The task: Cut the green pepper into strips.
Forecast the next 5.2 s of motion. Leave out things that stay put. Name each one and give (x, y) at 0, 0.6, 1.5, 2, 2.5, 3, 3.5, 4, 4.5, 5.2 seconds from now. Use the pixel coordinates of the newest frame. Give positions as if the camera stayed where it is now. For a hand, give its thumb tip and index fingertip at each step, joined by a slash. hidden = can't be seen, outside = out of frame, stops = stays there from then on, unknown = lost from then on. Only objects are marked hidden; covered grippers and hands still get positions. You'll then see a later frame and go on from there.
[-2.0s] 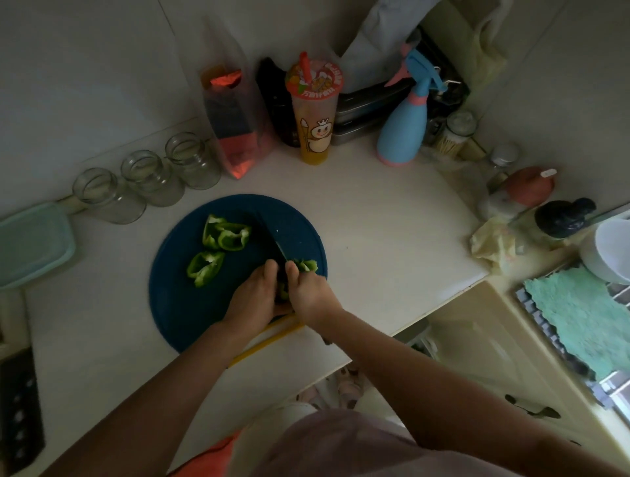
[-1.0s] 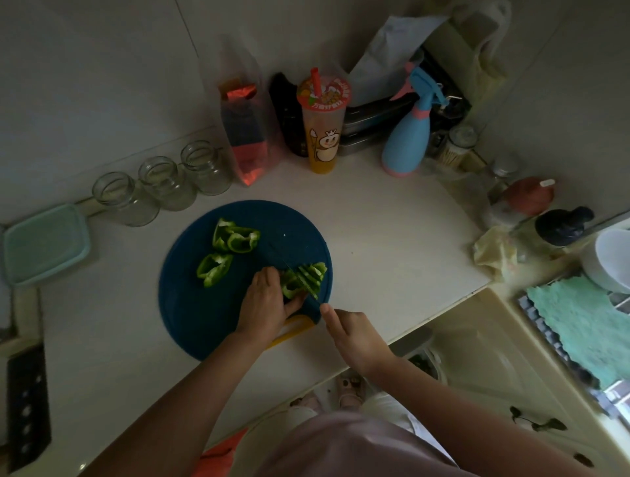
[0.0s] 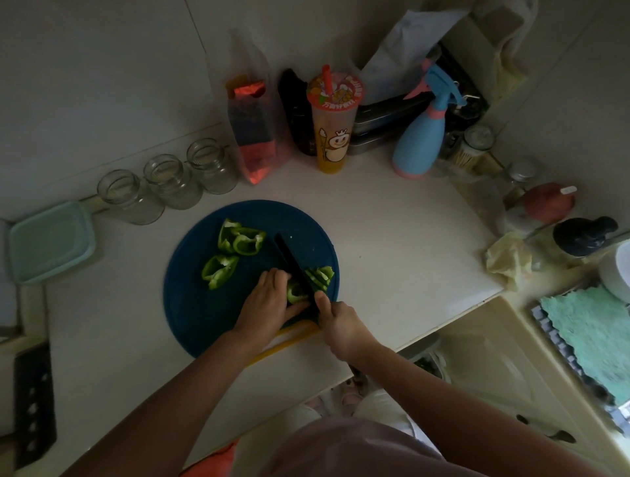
black kitchen knife: (306, 282) (313, 285) (315, 294) (312, 297) (310, 300) (302, 285) (312, 290) (313, 296) (309, 300) (306, 301)
left hand: (308, 306)/(287, 284) (300, 301)/(280, 281) (302, 303)/(286, 282) (305, 301)/(285, 285) (303, 310)/(288, 281) (302, 301)/(288, 271) (297, 300)/(283, 271) (299, 300)/(287, 275) (297, 299)/(285, 272) (291, 296)/(285, 268)
right hand: (314, 289)/(323, 327) (324, 287)/(327, 326) (328, 303)/(329, 340) (321, 309)/(328, 346) (315, 309)/(321, 346) (305, 289)/(305, 327) (319, 293)/(321, 330) (322, 297)/(326, 337) (316, 303)/(319, 342) (311, 304)/(320, 346)

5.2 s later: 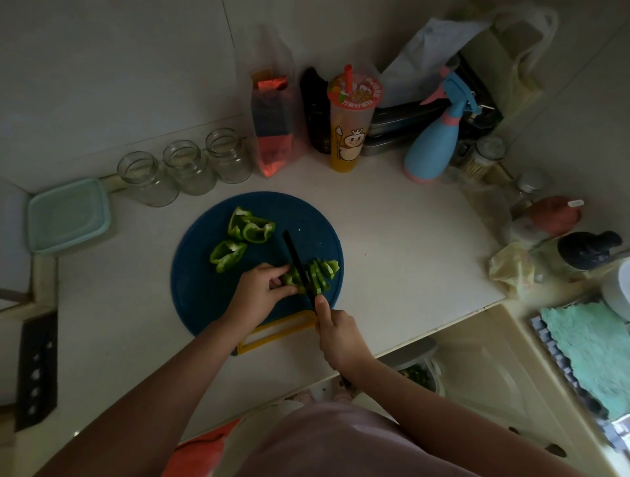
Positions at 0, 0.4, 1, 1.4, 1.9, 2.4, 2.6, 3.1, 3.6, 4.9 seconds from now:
black kitchen knife: (311, 291) (306, 280) (315, 287) (312, 290) (310, 292) (305, 291) (308, 289) (300, 281) (308, 288) (311, 287)
right hand: (316, 294)/(321, 335) (312, 283)/(311, 323) (322, 288)/(324, 326) (319, 291)/(321, 331) (316, 294)/(319, 336) (309, 294)/(317, 337) (312, 289)/(314, 330) (306, 281)/(305, 322) (315, 292)/(319, 331) (317, 287)/(320, 327)

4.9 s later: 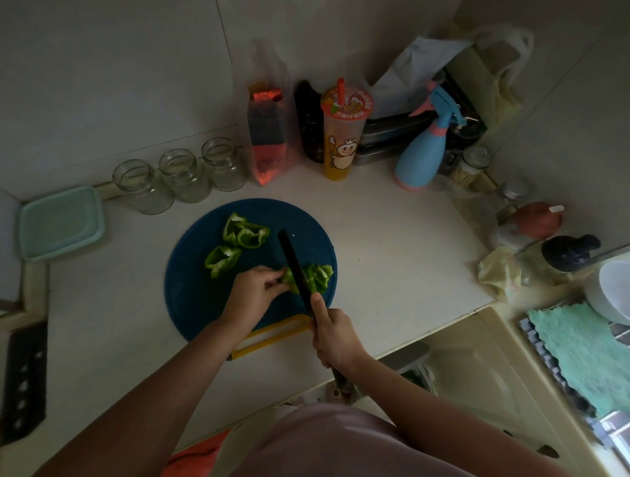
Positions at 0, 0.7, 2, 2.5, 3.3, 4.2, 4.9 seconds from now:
black kitchen knife: (306, 291) (299, 284) (299, 287) (299, 288) (300, 285) (292, 290) (290, 284)
left hand: (286, 285)/(285, 267) (287, 285)/(288, 266) (286, 285)/(281, 278) stops
right hand: (312, 291)/(315, 331) (304, 287)/(305, 326) (308, 289)/(314, 326) (309, 291)/(312, 329) (308, 289)/(311, 328) (299, 302)/(311, 336) (299, 294)/(298, 327)

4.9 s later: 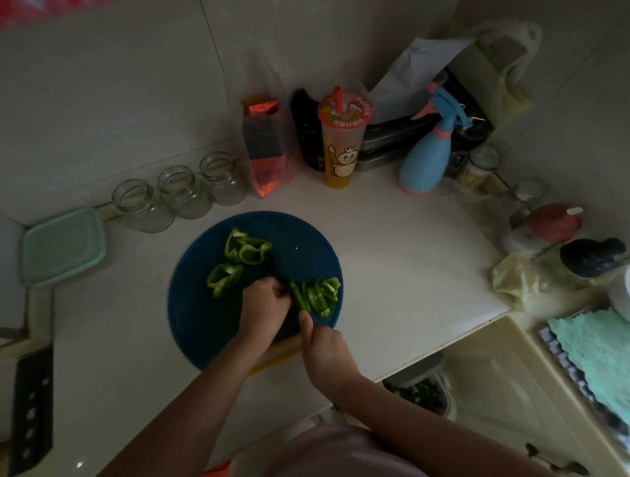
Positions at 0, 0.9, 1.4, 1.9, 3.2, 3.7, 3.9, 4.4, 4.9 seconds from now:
black kitchen knife: (294, 302) (302, 300) (297, 305) (293, 303) (295, 311) (290, 310) (285, 310) (290, 296) (318, 244)
green pepper piece: (289, 290) (288, 295) (290, 296) (287, 295) (284, 305) (284, 304) (282, 304) (300, 303) (319, 301)
left hand: (284, 294)/(286, 298) (288, 293)/(287, 296) (287, 293)/(286, 299) (284, 294)/(285, 299) (283, 297)/(283, 303) (280, 298)/(282, 308) (279, 299)/(281, 308) (286, 298)/(285, 304) (284, 281)/(285, 272)
right hand: (303, 312)/(304, 346) (306, 306)/(309, 349) (301, 312)/(307, 356) (298, 307)/(298, 351) (300, 315)/(300, 360) (292, 315)/(294, 359) (291, 317)/(294, 356) (294, 298)/(285, 332) (326, 255)/(347, 295)

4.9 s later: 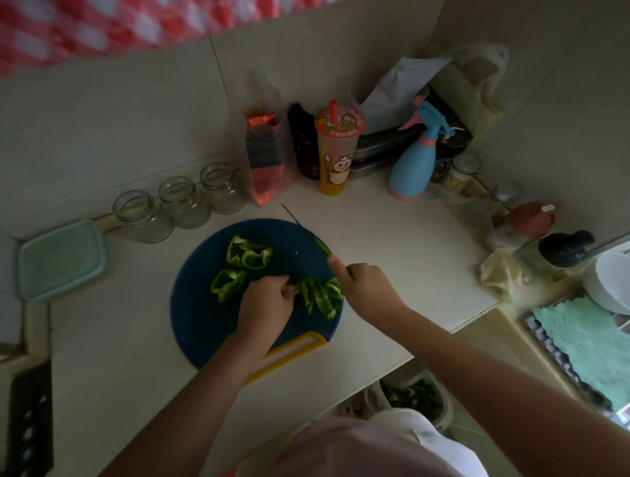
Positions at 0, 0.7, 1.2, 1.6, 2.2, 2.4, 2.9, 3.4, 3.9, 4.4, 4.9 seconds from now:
black kitchen knife: (321, 245) (341, 287) (359, 282) (366, 263) (338, 252) (337, 267) (304, 318) (315, 304) (300, 324) (291, 333) (293, 329)
curved green pepper chunk: (256, 258) (256, 258) (256, 258) (256, 258) (259, 259) (259, 263) (236, 293) (244, 327) (262, 312) (264, 311) (272, 308)
left hand: (287, 283)/(287, 275) (306, 308)/(328, 270) (306, 295)/(321, 263) (281, 284)/(286, 259) (254, 277)/(259, 243) (261, 270)/(261, 253) (239, 283)/(233, 272) (247, 319)/(239, 302) (281, 333)/(260, 292) (283, 329)/(273, 318) (291, 327)/(274, 314)
right hand: (329, 255)/(351, 292) (340, 295)/(364, 291) (359, 291)/(386, 287) (372, 268)/(411, 291) (350, 264)/(367, 301) (344, 272)/(360, 309) (316, 320)/(341, 350) (318, 305)/(327, 342) (309, 332)/(324, 370) (301, 342)/(328, 376) (301, 345)/(324, 380)

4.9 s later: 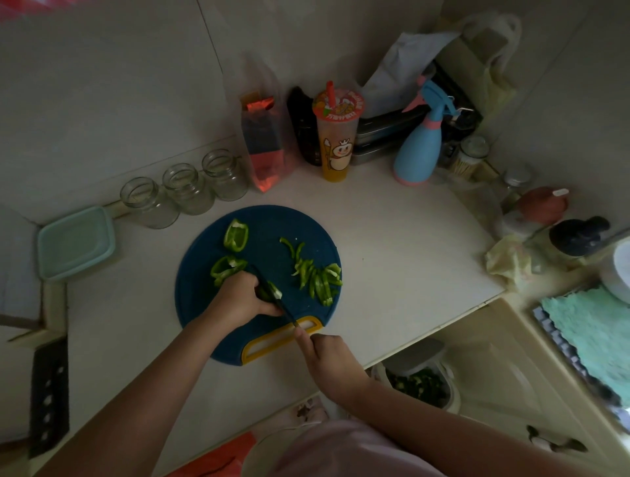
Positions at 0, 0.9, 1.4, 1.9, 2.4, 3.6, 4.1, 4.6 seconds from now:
black kitchen knife: (286, 312) (280, 301) (302, 304) (283, 311) (278, 305) (289, 302) (287, 308) (285, 305)
left hand: (286, 311)/(271, 298) (285, 309)/(268, 301) (277, 312)/(274, 291) (279, 315)/(267, 291) (279, 311)/(265, 286) (284, 305)/(271, 281) (281, 310)/(272, 286) (283, 310)/(271, 288)
right hand: (294, 328)/(315, 363) (287, 312)/(289, 338) (306, 308)/(309, 347) (290, 324)/(310, 359) (285, 317)/(304, 346) (299, 311)/(312, 353) (293, 321)/(307, 348) (292, 318)/(307, 350)

